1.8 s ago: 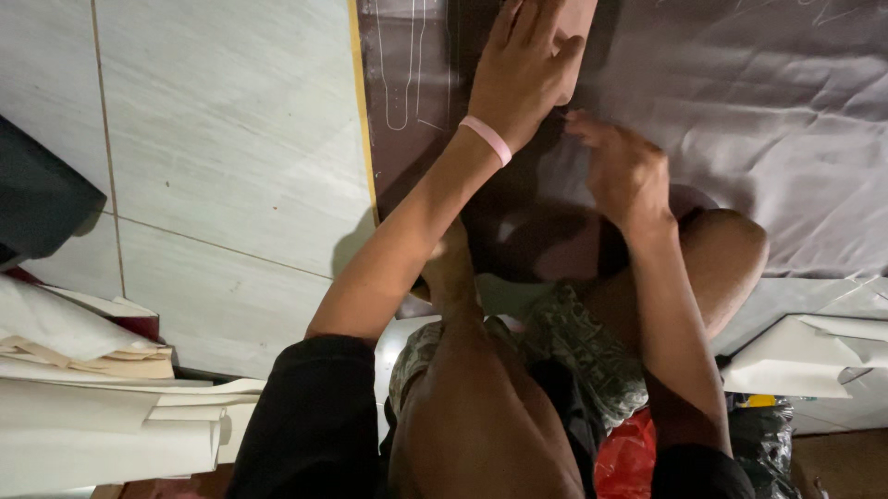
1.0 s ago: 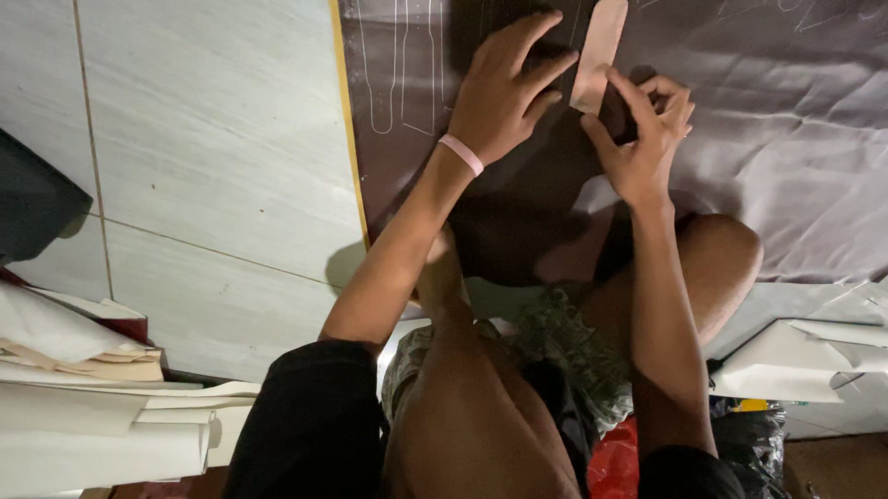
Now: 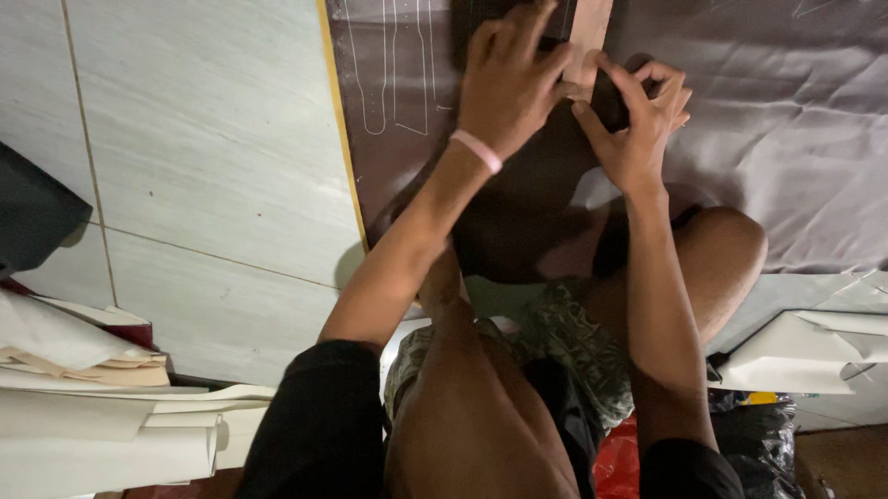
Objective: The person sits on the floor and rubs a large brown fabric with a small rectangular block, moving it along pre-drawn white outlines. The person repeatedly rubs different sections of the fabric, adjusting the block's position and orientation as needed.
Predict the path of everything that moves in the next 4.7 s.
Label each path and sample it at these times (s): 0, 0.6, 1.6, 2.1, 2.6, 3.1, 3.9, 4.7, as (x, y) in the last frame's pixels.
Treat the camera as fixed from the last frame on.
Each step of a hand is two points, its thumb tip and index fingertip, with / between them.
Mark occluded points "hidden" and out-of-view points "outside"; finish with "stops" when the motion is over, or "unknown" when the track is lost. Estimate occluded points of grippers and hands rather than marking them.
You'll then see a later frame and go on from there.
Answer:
pink pattern template: (587, 40) (592, 43) (584, 36) (588, 34) (598, 48) (621, 22) (657, 62) (656, 39)
thin marking pen: hidden hidden hidden hidden (620, 132) (726, 187) hidden hidden
left hand: (563, 75)/(568, 45) (564, 81)/(579, 57) (607, 87)/(616, 43) (577, 74)/(592, 54) (573, 67)/(586, 50) (614, 49)/(631, 21) (570, 83)/(578, 68) (618, 92)/(626, 59)
right hand: (578, 114)/(603, 66) (582, 117)/(606, 72) (637, 73)/(620, 58) (677, 16)/(661, 12) (646, 148)/(627, 135) (783, 218)/(750, 208) (643, 114)/(684, 52) (639, 98)/(679, 40)

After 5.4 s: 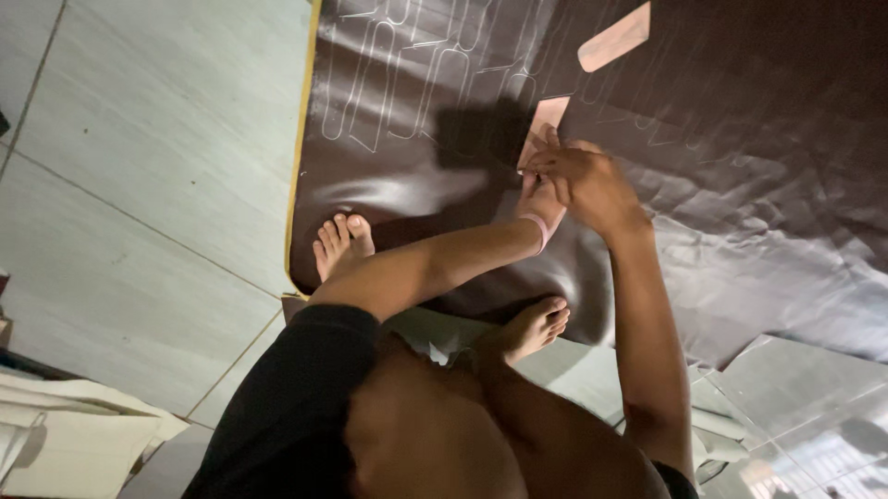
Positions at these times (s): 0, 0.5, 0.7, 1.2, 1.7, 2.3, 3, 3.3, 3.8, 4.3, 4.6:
pink pattern template: (542, 134) (540, 136) (535, 136) (539, 128) (542, 119) (567, 147) (556, 139) stops
thin marking pen: (529, 171) (526, 171) (541, 152) (579, 104) (532, 168) hidden hidden hidden hidden hidden hidden
left hand: (528, 169)/(549, 153) (542, 190)/(548, 171) (521, 169)/(538, 153) (544, 157)/(551, 129) (530, 144)/(536, 126) (535, 192)/(540, 197) (525, 160)/(544, 139) (529, 158)/(551, 136) (551, 166)/(563, 137) (549, 174)/(565, 151) (542, 172)/(560, 153)
right hand: (553, 172)/(538, 162) (544, 174)/(528, 169) (557, 132)/(551, 125) (612, 117)/(597, 104) (562, 195)/(541, 179) (586, 188)/(596, 174) (550, 190)/(567, 159) (552, 188)/(568, 158) (636, 155)/(641, 135) (598, 142)/(588, 132) (604, 174)/(596, 154)

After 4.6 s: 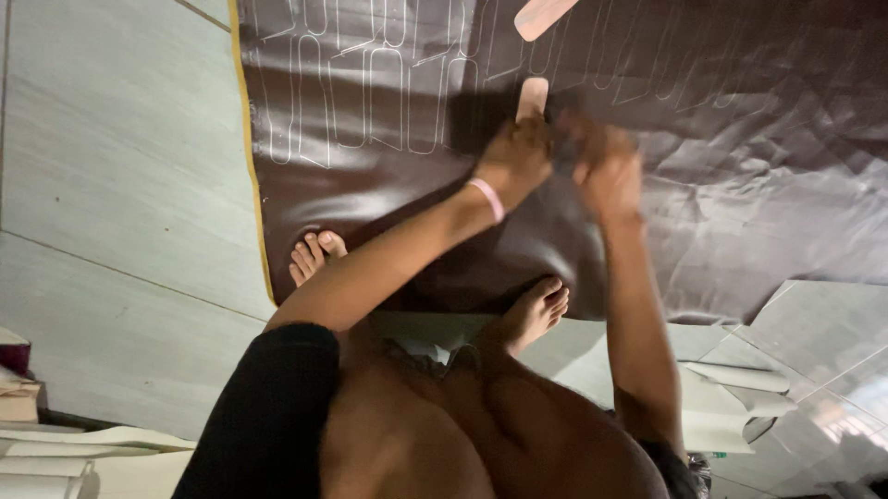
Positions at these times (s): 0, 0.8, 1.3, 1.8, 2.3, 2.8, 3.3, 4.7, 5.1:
pink pattern template: (529, 114) (577, 123) (573, 141) (566, 130) (566, 126) (552, 133) (558, 138) (576, 133) (576, 131)
left hand: (521, 153)/(537, 131) (574, 161)/(577, 149) (423, 184)/(444, 174) (535, 179)/(547, 159) (544, 165)/(560, 138) (557, 185)/(572, 159) (553, 176)/(575, 150) (559, 155)/(572, 138) (571, 145)/(574, 134)
right hand: (583, 146)/(571, 126) (620, 182)/(612, 181) (560, 185)/(590, 141) (558, 179)/(585, 136) (557, 183)/(587, 136) (578, 181)/(564, 172) (575, 176)/(559, 173) (601, 193)/(590, 189) (591, 199)/(581, 190)

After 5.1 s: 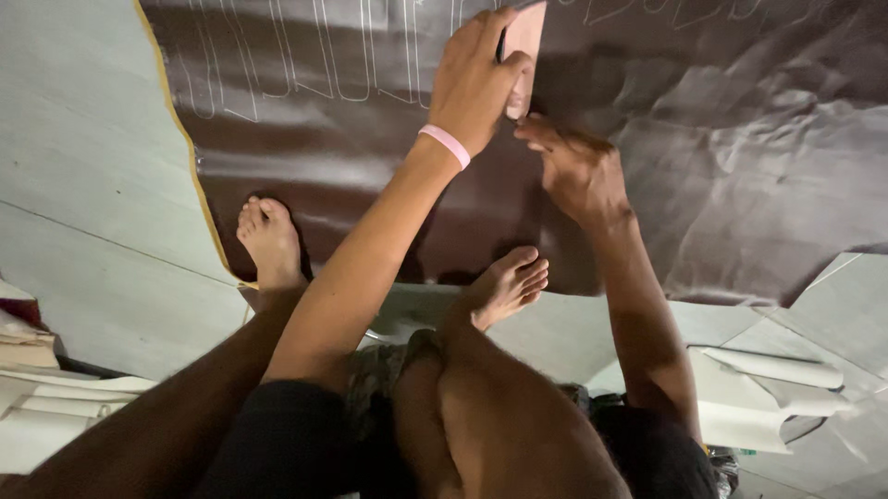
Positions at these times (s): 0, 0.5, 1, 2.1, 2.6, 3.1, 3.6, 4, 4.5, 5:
pink pattern template: (523, 60) (518, 57) (561, 69) (560, 72) (561, 75) (574, 77) (571, 75) (585, 49) (586, 75) (582, 71)
thin marking pen: (522, 125) (549, 99) hidden hidden hidden (608, 34) (563, 137) hidden hidden hidden
left hand: (519, 77)/(520, 63) (514, 88)/(515, 67) (551, 151)/(538, 128) (528, 109)/(540, 81) (563, 117)/(586, 91) (578, 116)/(590, 85) (563, 83)/(568, 70) (579, 55)/(579, 45) (544, 115)/(558, 83) (545, 111)/(566, 79)
right hand: (542, 142)/(528, 131) (582, 121)/(559, 110) (562, 141)/(591, 97) (550, 136)/(575, 96) (581, 122)/(565, 114) (648, 57)/(629, 48) (597, 168)/(578, 155) (671, 156)/(659, 156) (574, 146)/(609, 89) (571, 140)/(601, 87)

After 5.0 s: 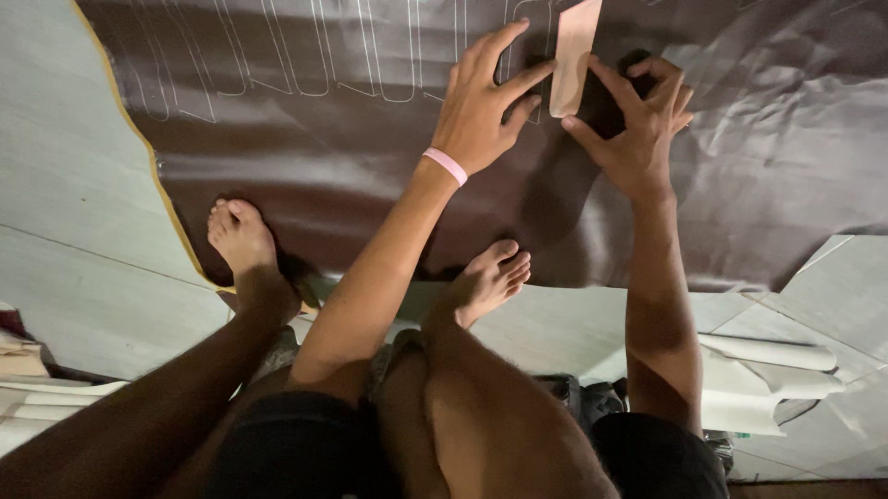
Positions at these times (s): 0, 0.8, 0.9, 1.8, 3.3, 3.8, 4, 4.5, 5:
pink pattern template: (573, 58) (592, 59) (584, 63) (565, 52) (584, 72) (605, 79) (602, 69) stops
left hand: (535, 100)/(555, 67) (588, 124)/(617, 101) (592, 143)/(622, 113) (576, 96)/(574, 82) (550, 77)/(563, 49) (569, 113)/(575, 76) (560, 109)/(586, 74) stops
right hand: (564, 130)/(595, 74) (626, 119)/(603, 104) (612, 128)/(590, 116) (677, 50)/(656, 30) (668, 143)/(651, 140) (598, 151)/(624, 107) (592, 141)/(621, 97) stops

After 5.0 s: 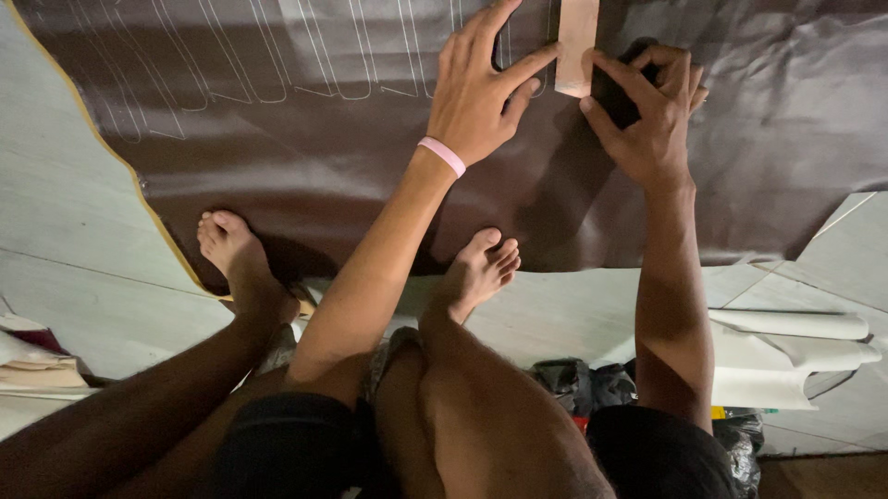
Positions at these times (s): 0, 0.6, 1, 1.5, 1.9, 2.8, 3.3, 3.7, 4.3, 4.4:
pink pattern template: (577, 37) (573, 28) (570, 41) (573, 43) (588, 44) (576, 48) (555, 57) (531, 68) (567, 107) (563, 106)
thin marking pen: hidden hidden hidden hidden hidden (578, 107) (635, 108) (641, 141) hidden hidden
left hand: (534, 81)/(560, 48) (553, 97)/(575, 62) (576, 87)/(604, 54) (584, 67)/(597, 28) (564, 68)/(574, 49) (557, 74)/(569, 61) (542, 61)/(565, 45) (513, 72)/(532, 16) (533, 128)/(537, 101) (526, 127)/(546, 101)
right hand: (584, 110)/(601, 66) (625, 76)/(666, 28) (599, 89)/(582, 91) unknown

